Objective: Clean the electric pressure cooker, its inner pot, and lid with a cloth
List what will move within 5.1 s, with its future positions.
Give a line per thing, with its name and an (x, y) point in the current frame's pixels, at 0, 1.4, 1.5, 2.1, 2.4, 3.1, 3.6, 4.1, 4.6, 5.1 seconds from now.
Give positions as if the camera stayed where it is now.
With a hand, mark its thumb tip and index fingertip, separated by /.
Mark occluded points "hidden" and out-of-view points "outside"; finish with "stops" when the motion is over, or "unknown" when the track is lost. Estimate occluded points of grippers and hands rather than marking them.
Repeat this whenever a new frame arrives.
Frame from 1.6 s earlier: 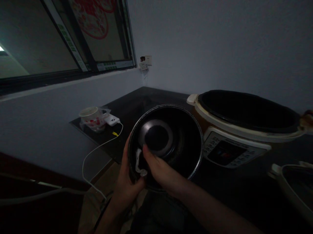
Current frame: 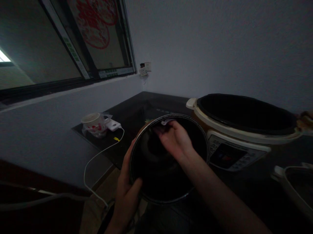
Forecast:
gold inner pot with black interior: (169, 159) (170, 155) (168, 155) (168, 157) (168, 157) (170, 158) (170, 160) (176, 163) (176, 165) (175, 166)
dark cloth with white edging: (161, 127) (142, 162) (144, 167) (174, 166) (183, 138) (174, 124) (177, 165) (164, 175) (179, 130) (196, 148)
left hand: (143, 170)/(133, 145) (144, 167)/(134, 140) (144, 165)/(135, 140) (143, 160)/(136, 137) (142, 155)/(141, 130) (146, 144)/(155, 120) (146, 146)/(154, 124) (149, 149)/(157, 127) (150, 150)/(159, 127) (150, 151)/(161, 127)
right hand: (164, 125)/(166, 121) (139, 150)/(129, 153) (141, 156)/(130, 161) (169, 173)/(174, 166) (182, 148)/(181, 139) (183, 131)/(168, 136) (174, 176)/(173, 171) (160, 186)/(156, 178) (184, 139)/(168, 133) (196, 164)/(191, 150)

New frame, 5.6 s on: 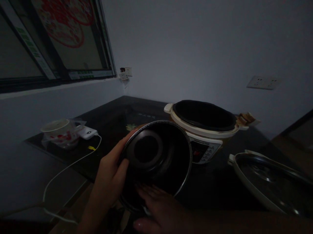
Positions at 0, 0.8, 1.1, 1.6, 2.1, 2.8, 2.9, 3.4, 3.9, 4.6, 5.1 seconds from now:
dark cloth with white edging: (143, 196) (163, 130) (156, 130) (176, 156) (146, 177) (137, 141) (142, 139) (162, 152) (132, 180) (145, 141) (134, 152)
left hand: (130, 156)/(137, 132) (130, 153)/(137, 131) (129, 154)/(136, 132) (130, 156)/(136, 133) (127, 153)/(132, 133) (124, 153)/(128, 132) (125, 153)/(129, 132) (125, 155)/(128, 133) (125, 155)/(130, 133) (124, 155)/(129, 134) (124, 155)/(127, 134)
right hand: outside/(133, 185) (174, 136)/(166, 133) (172, 130)/(162, 134) (174, 175)/(172, 160) (147, 192)/(138, 177) (132, 155)/(130, 136) (139, 150)/(137, 132) (157, 166)/(160, 149) (133, 185)/(132, 188) (144, 149)/(142, 134) (135, 172)/(128, 157)

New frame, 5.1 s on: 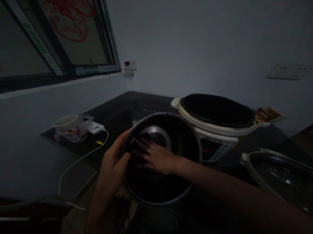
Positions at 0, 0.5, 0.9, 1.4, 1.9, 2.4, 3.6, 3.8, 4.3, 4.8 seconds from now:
dark cloth with white edging: (141, 148) (152, 160) (149, 138) (147, 151) (147, 138) (143, 162) (146, 140) (149, 138) (163, 148) (148, 145)
left hand: (130, 151)/(133, 130) (127, 151)/(130, 129) (130, 152)/(133, 129) (129, 152)/(133, 129) (132, 153)/(136, 129) (132, 151)/(137, 129) (132, 154)/(137, 131) (134, 155)/(138, 132) (133, 157)/(138, 132) (134, 158)/(140, 132)
right hand: (142, 168)/(134, 152) (159, 171)/(150, 166) (145, 154)/(142, 135) (150, 171)/(141, 154) (145, 153)/(140, 136) (149, 174)/(137, 167) (141, 153)/(133, 136) (144, 152)/(138, 132) (149, 155)/(161, 141) (135, 155)/(138, 132)

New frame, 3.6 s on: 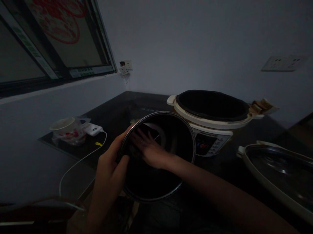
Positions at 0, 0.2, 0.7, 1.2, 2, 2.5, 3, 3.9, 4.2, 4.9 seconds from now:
dark cloth with white edging: (143, 138) (146, 137) (161, 146) (145, 144) (150, 156) (153, 164) (168, 136) (151, 145) (150, 133) (151, 165)
right hand: (138, 151)/(130, 135) (141, 150)/(135, 131) (147, 153)/(159, 138) (133, 154)/(135, 131) unknown

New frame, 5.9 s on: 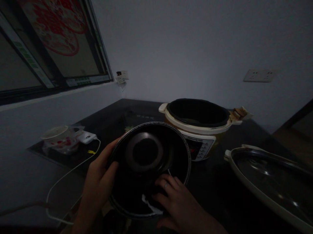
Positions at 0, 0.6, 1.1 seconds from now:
dark cloth with white edging: (156, 194) (144, 185) (149, 195)
left hand: (119, 159)/(123, 139) (124, 161)/(129, 137) (131, 170)/(140, 146)
right hand: (154, 229)/(149, 197) (147, 209)/(137, 184) (155, 207)/(139, 193)

